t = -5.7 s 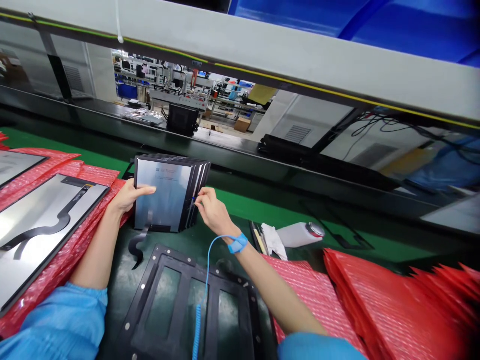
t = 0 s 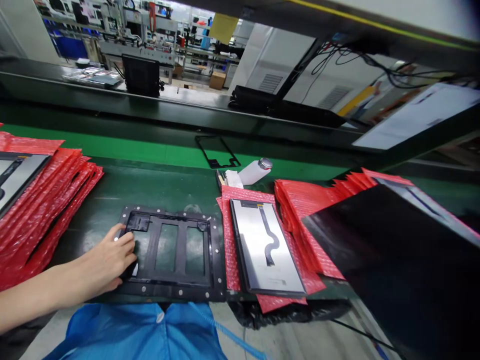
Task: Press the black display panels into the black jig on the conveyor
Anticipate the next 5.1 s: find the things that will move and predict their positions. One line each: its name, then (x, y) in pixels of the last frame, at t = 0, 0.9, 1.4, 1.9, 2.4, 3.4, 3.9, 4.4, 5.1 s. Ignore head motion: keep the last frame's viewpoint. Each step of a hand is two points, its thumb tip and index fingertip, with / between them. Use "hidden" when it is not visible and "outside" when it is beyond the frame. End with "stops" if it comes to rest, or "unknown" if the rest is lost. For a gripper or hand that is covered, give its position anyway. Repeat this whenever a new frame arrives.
black display panel: hidden (169, 248) (170, 247) (170, 248) (169, 252) (162, 247) stops
left hand: (124, 280)/(132, 262) (122, 251)/(130, 226) (122, 250)/(131, 225) (123, 250)/(132, 226) (116, 242)/(130, 227) (127, 245)/(134, 221) (135, 235)/(136, 207) (123, 250)/(130, 220) (121, 265)/(128, 232)

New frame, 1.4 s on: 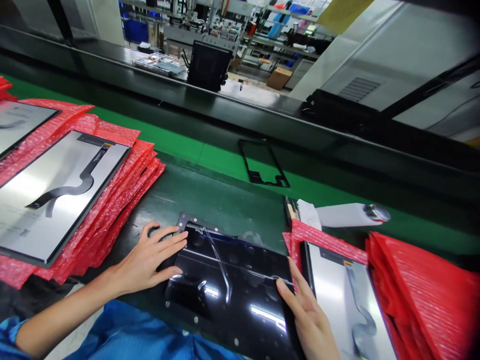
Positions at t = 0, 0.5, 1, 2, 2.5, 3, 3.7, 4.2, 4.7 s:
black display panel: (233, 285) (232, 286) (231, 292) (219, 278) (217, 274) (213, 275) (212, 272) (215, 274) (223, 279)
left hand: (177, 267)/(189, 241) (177, 267)/(189, 243) (171, 255)/(187, 242) (179, 260)/(193, 237) (186, 250)/(194, 220) (175, 264)/(186, 232) (169, 278)/(182, 245) (161, 279)/(177, 247) (171, 278)/(181, 247)
right hand: (278, 275)/(289, 258) (278, 275)/(291, 261) (272, 282)/(290, 261) (281, 261)/(278, 252) (271, 260)/(276, 250) (276, 299)/(285, 271) (264, 333)/(282, 289) (294, 308)/(284, 283) (246, 256)/(235, 237)

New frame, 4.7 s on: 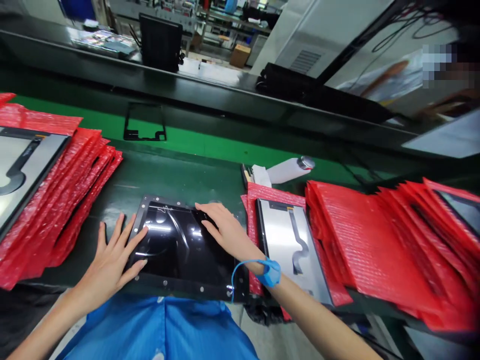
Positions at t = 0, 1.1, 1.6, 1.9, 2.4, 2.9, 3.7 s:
black display panel: (187, 245) (180, 240) (179, 249) (180, 239) (179, 237) (181, 237) (187, 246)
left hand: (142, 257)/(147, 228) (136, 244)/(142, 220) (147, 239)/(151, 211) (147, 234)/(152, 209) unknown
right hand: (205, 220)/(195, 207) (234, 286)/(239, 254) (232, 285)/(241, 241) (230, 272)/(241, 246) (245, 309)/(231, 289) (243, 309)/(228, 282) (198, 214)/(189, 207)

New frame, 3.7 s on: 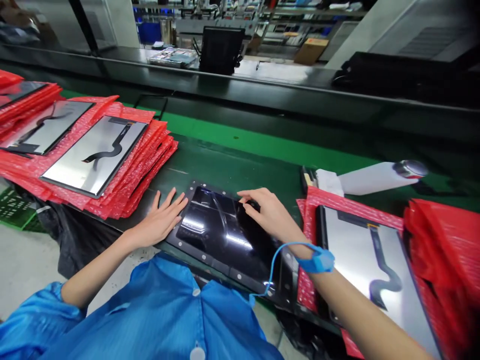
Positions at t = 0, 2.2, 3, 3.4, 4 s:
black display panel: (229, 232) (184, 114) stops
black display panel: (373, 278) (366, 273) (296, 251) (258, 240) (237, 234)
thin black plastic frame: (150, 106) (226, 222) (227, 229) (203, 194) hidden
left hand: (180, 217)/(190, 198) (187, 223)/(199, 215) (193, 242)/(200, 224) (189, 217)/(199, 203) (190, 214)/(201, 194)
right hand: (246, 204)/(236, 196) (343, 319)/(382, 290) unknown

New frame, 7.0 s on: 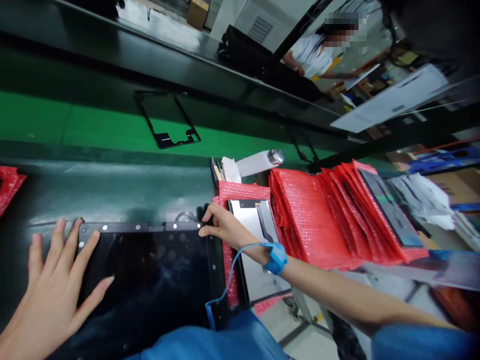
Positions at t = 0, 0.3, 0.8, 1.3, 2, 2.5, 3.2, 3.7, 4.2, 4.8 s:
black display panel: (139, 290) (139, 268) (139, 262) (141, 251) (159, 243) (155, 250) (170, 213) (169, 118) (118, 116) (118, 116)
black display panel: (260, 248) (260, 248) (260, 248) (260, 248) (260, 248) (260, 248) (260, 248) (260, 248) (260, 248) (263, 260)
thin black plastic frame: (167, 119) (167, 119) (167, 119) (167, 119) (167, 119) (167, 119) (167, 119) (167, 119) (54, 105) (162, 303)
right hand: (198, 230)/(205, 220) (212, 261)/(216, 237) (205, 302)/(212, 252) (213, 292)/(212, 262) (206, 266)/(209, 244) (172, 237)/(154, 226) (208, 227)/(202, 206) unknown

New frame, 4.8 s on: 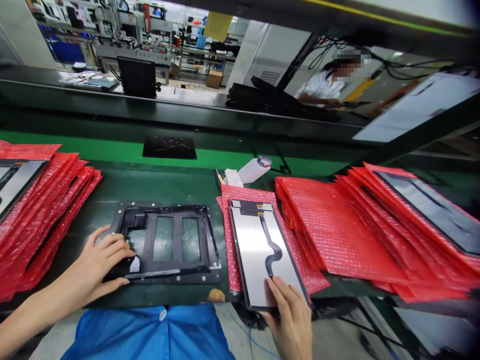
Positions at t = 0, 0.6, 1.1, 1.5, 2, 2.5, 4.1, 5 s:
black display panel: (265, 253) (217, 252) (173, 250) (163, 241) (162, 240) (162, 239) (158, 236) (158, 240)
thin black plastic frame: (169, 242) (166, 243) (128, 212) hidden hidden hidden hidden hidden
left hand: (127, 272)/(136, 254) (131, 273)/(136, 248) (120, 253)/(124, 227) (119, 246)/(125, 220) (120, 247)/(125, 222) (113, 239)/(123, 219) (134, 229)/(133, 201) (128, 227)/(132, 203)

